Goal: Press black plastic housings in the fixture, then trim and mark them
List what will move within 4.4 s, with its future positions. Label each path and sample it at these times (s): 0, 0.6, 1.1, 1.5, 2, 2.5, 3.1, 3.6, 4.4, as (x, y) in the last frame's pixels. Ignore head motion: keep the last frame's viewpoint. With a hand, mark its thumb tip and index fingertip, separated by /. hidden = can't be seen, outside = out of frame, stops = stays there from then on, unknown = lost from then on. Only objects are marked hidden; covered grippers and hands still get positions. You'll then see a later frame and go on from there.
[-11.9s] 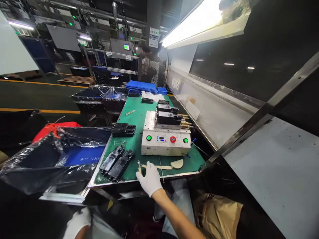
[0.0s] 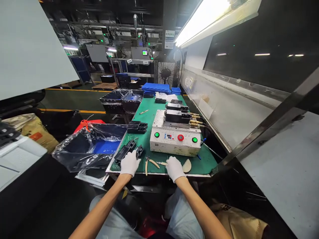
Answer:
black plastic housing: (135, 157) (126, 178) (130, 182) (122, 170) (121, 173) (127, 176) (138, 185) (141, 199) (143, 196)
cream-handled trimming knife: (165, 164) (166, 166) (160, 176) (148, 196) (148, 199) (157, 192) (158, 198) (161, 180) (149, 183)
left hand: (139, 159)/(135, 154) (128, 171)/(123, 169) (123, 170)/(126, 173) (106, 171)/(115, 161) (109, 173)/(116, 164) (117, 170)/(131, 166) (131, 173)/(143, 178) (137, 181)/(151, 194) (142, 186)/(144, 185)
right hand: (168, 165)/(167, 165) (170, 167)/(168, 166) (158, 174)/(153, 177) (150, 197)/(145, 201) (149, 199)/(147, 213) (159, 192)/(157, 200) (161, 196)/(162, 204) (164, 180)/(165, 186) (151, 185)/(143, 188)

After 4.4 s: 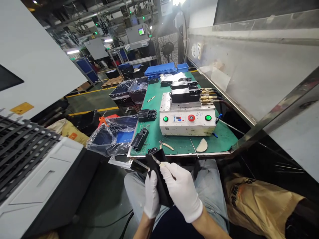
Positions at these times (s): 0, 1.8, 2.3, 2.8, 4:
black plastic housing: (159, 176) hidden hidden (160, 185) (157, 167)
cream-handled trimming knife: (161, 165) (177, 158) (166, 153) (164, 156) (162, 183)
right hand: (163, 167)/(157, 169) (180, 161)/(175, 173) (165, 152)/(171, 164) (164, 154)/(172, 164) (165, 184)/(171, 187)

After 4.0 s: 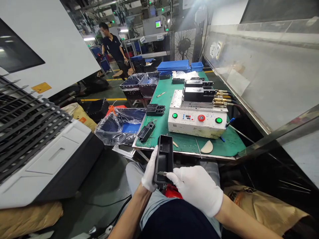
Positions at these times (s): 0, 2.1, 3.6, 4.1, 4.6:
black plastic housing: (164, 159) hidden (155, 136) stops
black plastic housing: (147, 131) (147, 131) hidden (139, 144) (144, 148)
cream-handled trimming knife: (167, 175) (189, 152) (160, 165) (168, 156) (173, 160)
right hand: (170, 175)/(175, 180) (190, 152)/(185, 156) (161, 165)/(160, 173) (171, 157)/(170, 166) (174, 160)/(174, 165)

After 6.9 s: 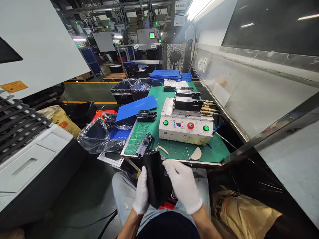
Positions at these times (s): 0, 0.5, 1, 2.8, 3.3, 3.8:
black plastic housing: hidden (153, 177) (152, 174) (156, 180) (159, 180) (161, 179)
right hand: (167, 159)/(164, 166) (161, 165)/(157, 175) (165, 162)/(159, 174) (167, 155)/(172, 168) (165, 153)/(174, 164) (167, 159)/(175, 170)

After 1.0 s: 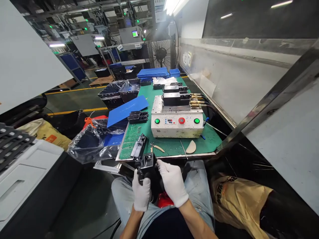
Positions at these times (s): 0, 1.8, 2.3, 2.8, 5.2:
black plastic housing: (149, 174) (152, 179) (155, 179) (157, 178) (137, 181)
cream-handled trimming knife: (158, 161) (157, 155) (157, 154) (158, 158) (164, 147)
left hand: (146, 170)/(140, 168) (140, 164)/(152, 161) unknown
right hand: (158, 160)/(154, 173) (159, 153)/(166, 164) (157, 151)/(168, 160) (159, 157)/(170, 166) (166, 147)/(170, 151)

